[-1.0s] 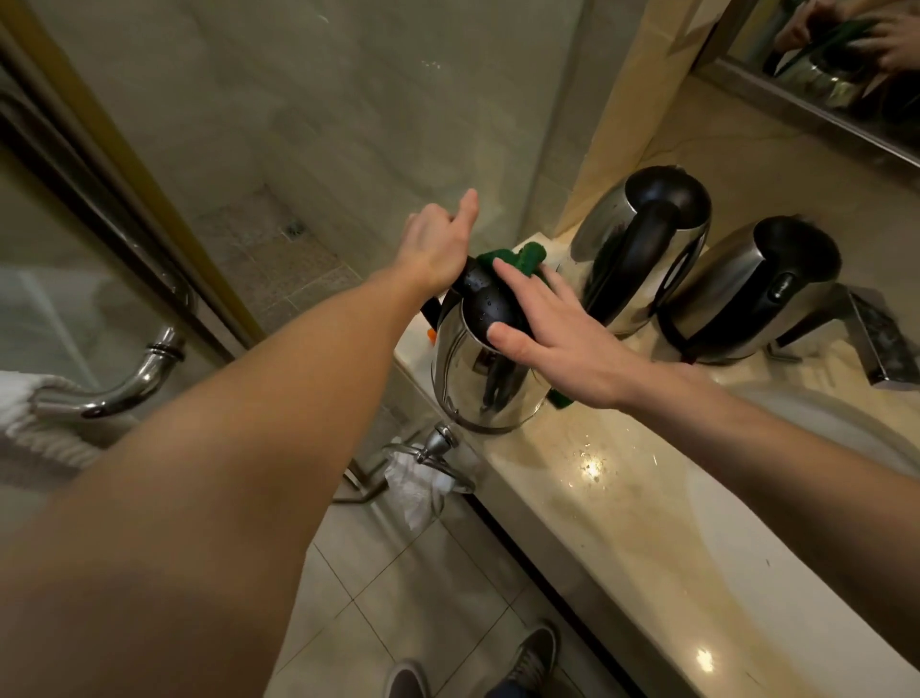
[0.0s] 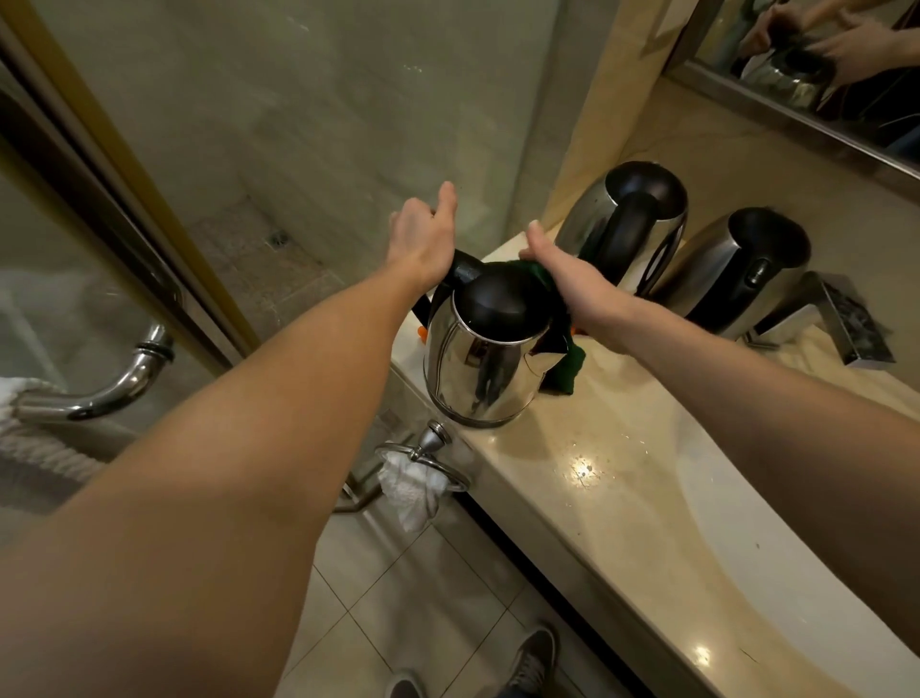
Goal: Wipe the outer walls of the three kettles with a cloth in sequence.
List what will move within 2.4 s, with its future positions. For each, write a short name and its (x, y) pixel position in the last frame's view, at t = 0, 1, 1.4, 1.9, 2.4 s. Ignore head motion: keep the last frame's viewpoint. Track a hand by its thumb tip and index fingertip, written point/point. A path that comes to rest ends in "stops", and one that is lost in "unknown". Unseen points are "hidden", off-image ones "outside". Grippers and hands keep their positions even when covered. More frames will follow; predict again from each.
steel kettle with black lid: (486, 343) (512, 336) (500, 327) (478, 325) (478, 320)
green cloth: (561, 353) (550, 394) (549, 396) (568, 324) (539, 306)
left hand: (443, 182)/(444, 241) (429, 219)/(434, 261) (413, 247)/(421, 289) (413, 245)/(437, 291) (413, 251)/(426, 288)
right hand: (523, 227)/(511, 259) (610, 291)/(592, 320) (596, 272)/(560, 298) (518, 243)/(546, 254) (468, 366)/(499, 295)

